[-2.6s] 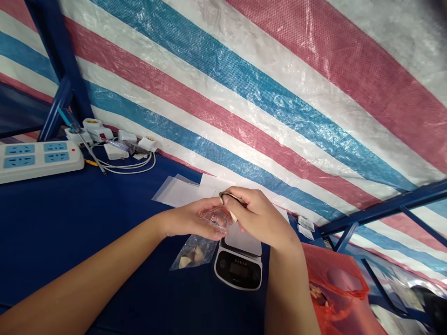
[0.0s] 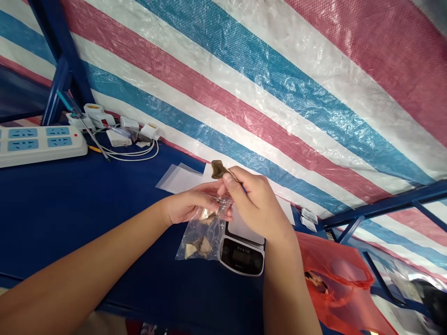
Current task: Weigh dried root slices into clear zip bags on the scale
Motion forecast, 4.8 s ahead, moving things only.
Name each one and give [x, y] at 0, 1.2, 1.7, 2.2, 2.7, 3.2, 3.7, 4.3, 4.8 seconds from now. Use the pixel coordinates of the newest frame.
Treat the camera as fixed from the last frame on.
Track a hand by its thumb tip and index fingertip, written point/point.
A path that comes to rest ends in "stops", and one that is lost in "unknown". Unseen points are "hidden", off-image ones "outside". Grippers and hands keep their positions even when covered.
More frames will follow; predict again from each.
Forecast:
clear zip bag of root slices: [203, 233] [203, 225] [203, 219] [224, 209] [266, 206] [255, 218] stops
dark brown root slice: [219, 169] [211, 189] [218, 180] [243, 176] [310, 186] [289, 207] [302, 210] [304, 213] [283, 210]
handful of pale root slices: [212, 212] [206, 204] hidden hidden hidden hidden hidden hidden hidden
left hand: [219, 212]/[233, 197] [221, 184]/[230, 190] [216, 212]/[236, 193] [224, 214]/[233, 202] [235, 198]/[229, 200] [231, 197]/[223, 203] [210, 183]/[213, 185] [195, 187]/[192, 192] [196, 184]/[197, 188]
right hand: [224, 176]/[226, 195] [217, 189]/[216, 207] [221, 182]/[225, 202] [249, 179]/[248, 203] [313, 192]/[292, 195] [293, 209]/[282, 216] [308, 216]/[294, 214] [306, 220]/[298, 220] [292, 216]/[288, 216]

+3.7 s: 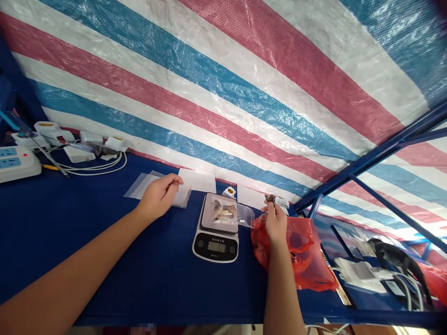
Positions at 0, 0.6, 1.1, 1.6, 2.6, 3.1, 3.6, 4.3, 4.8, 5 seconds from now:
dark brown root slice: [270, 198] [272, 201] [252, 200] [236, 215] [236, 215] [237, 215] [260, 199] [254, 219] [243, 220] [241, 221]
left hand: [179, 185]/[184, 187] [166, 191]/[163, 196] [167, 188]/[169, 192] [167, 187]/[170, 192] [167, 190]/[164, 195] [169, 179]/[171, 183] stops
right hand: [272, 201]/[264, 203] [273, 206]/[268, 208] [257, 203]/[255, 204] [257, 203]/[253, 203] [268, 211]/[265, 211] [242, 214]/[242, 213] [263, 204]/[261, 205] [260, 220]/[260, 222] [252, 221]/[250, 220] [249, 224]/[248, 220]

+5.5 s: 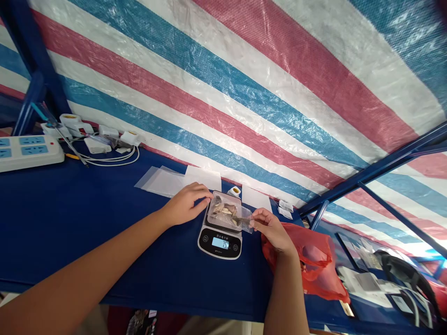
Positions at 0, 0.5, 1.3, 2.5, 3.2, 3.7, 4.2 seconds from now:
clear zip bag of root slices: [229, 213] [227, 214] [228, 214] [228, 211] [240, 204] [232, 212] [232, 212]
left hand: [209, 200]/[214, 201] [215, 208]/[218, 209] [187, 178]/[188, 184] [186, 179]/[183, 187] [182, 177]/[182, 187] [182, 178]/[182, 186] [191, 185]/[171, 192]
right hand: [250, 223]/[254, 219] [244, 219]/[251, 216] [246, 214]/[243, 213] [249, 206]/[247, 207] [255, 182]/[256, 181] [255, 242]/[254, 242] [256, 243]/[269, 271]

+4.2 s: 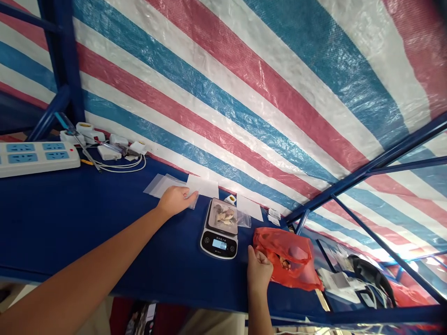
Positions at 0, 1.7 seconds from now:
left hand: [196, 192]/[179, 197] [197, 196]/[201, 192]
right hand: [250, 244]/[261, 268] [147, 133]/[143, 130]

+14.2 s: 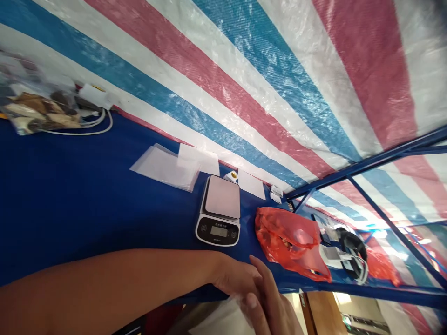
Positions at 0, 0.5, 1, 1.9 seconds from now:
empty clear zip bag: [227, 318] [242, 313] [239, 312] [246, 310]
left hand: [264, 321]/[262, 310] [267, 331]/[276, 303] [264, 329]/[276, 303] [268, 323]/[276, 299]
right hand: [250, 293]/[251, 263] [311, 262]/[301, 262] [283, 239]/[277, 233] [301, 238]/[295, 238]

